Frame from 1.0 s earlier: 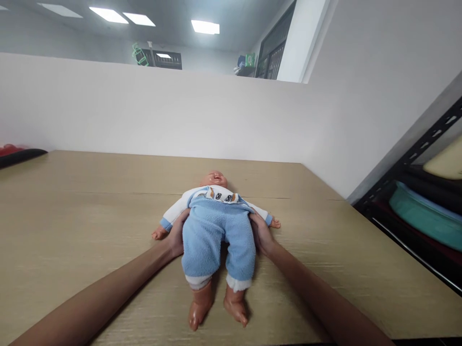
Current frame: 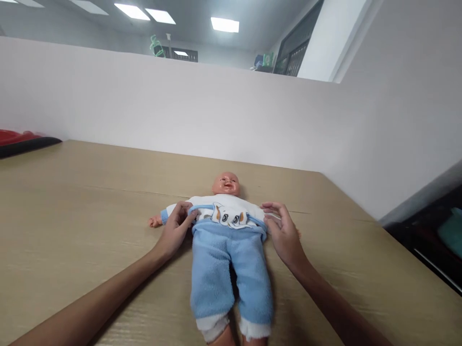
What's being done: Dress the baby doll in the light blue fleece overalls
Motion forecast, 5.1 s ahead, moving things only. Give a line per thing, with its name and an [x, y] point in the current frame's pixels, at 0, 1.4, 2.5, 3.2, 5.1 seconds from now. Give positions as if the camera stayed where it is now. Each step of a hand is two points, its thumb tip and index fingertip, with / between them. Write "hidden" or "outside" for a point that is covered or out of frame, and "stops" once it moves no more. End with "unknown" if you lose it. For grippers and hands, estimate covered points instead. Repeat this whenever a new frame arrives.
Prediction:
baby doll: [229, 229] [222, 229] [224, 229] [223, 230] [230, 218]
light blue fleece overalls: [231, 258] [224, 257] [222, 252] [220, 252] [214, 224]
left hand: [199, 210]/[194, 213] [188, 203]/[188, 207] [197, 217]/[191, 216] [199, 218]/[189, 217] [197, 225]/[196, 214]
right hand: [265, 218]/[264, 207] [197, 202]/[194, 209] [198, 195]/[196, 196] [196, 200]/[197, 198] [202, 200]/[202, 198]

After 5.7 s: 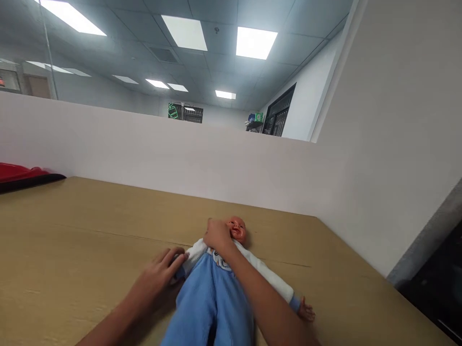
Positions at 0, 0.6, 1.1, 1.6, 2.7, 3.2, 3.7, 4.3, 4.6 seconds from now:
baby doll: [219, 274] [217, 281] [220, 285] [219, 281] [214, 281] [210, 280] [212, 285] stops
light blue fleece overalls: [214, 300] [208, 320] [209, 330] [209, 333] [206, 326] [206, 318] [203, 325] [204, 318] [207, 313]
left hand: [181, 274]/[188, 261] [175, 267]/[168, 266] [215, 261]/[219, 252] [253, 286]/[255, 288] [247, 261]/[242, 260] [235, 246]/[235, 244] [233, 247]/[235, 245] [226, 246]/[223, 241] [195, 267]/[194, 268]
right hand: [211, 235]/[208, 231] [227, 263]/[232, 259] [287, 315]/[282, 289] [268, 284]/[278, 272] [259, 266]/[257, 270] unknown

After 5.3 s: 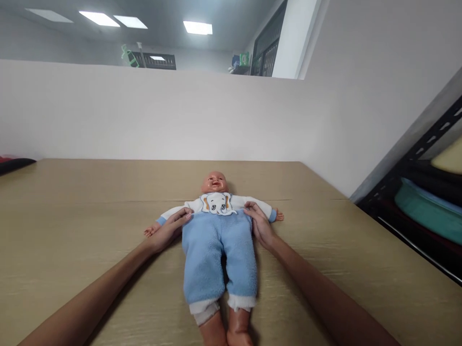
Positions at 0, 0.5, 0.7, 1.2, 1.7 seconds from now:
left hand: [193, 216]/[191, 221] [198, 225]/[198, 228] [200, 223]/[194, 228] [200, 225]/[196, 229] [194, 219]/[195, 218]
right hand: [244, 211]/[246, 209] [241, 212]/[241, 210] [242, 212]/[242, 212] [243, 212]/[243, 212] [253, 218]/[252, 203]

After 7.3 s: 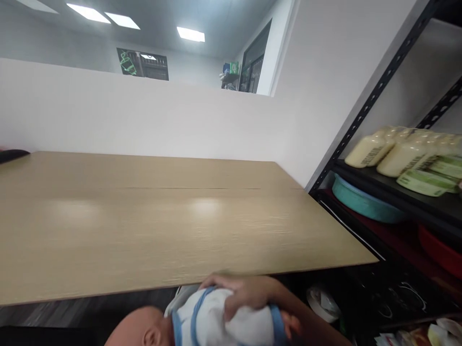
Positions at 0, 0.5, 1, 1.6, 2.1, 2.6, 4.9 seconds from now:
baby doll: [206, 317] [190, 317] [194, 308] [200, 308] [199, 327] [199, 327] [204, 313]
light blue fleece overalls: [199, 312] [246, 306] [246, 302] [243, 297] [226, 330] [226, 330] [227, 312]
right hand: [215, 320]/[202, 290] [181, 327]/[183, 287] [203, 305]/[202, 278] [212, 306]/[215, 281] outside unknown

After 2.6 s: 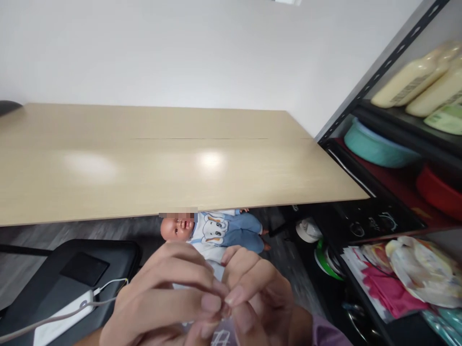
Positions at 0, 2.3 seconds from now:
left hand: [200, 299]/[206, 281] [181, 226]/[169, 227]
right hand: [240, 298]/[230, 305] [229, 227]/[228, 212]

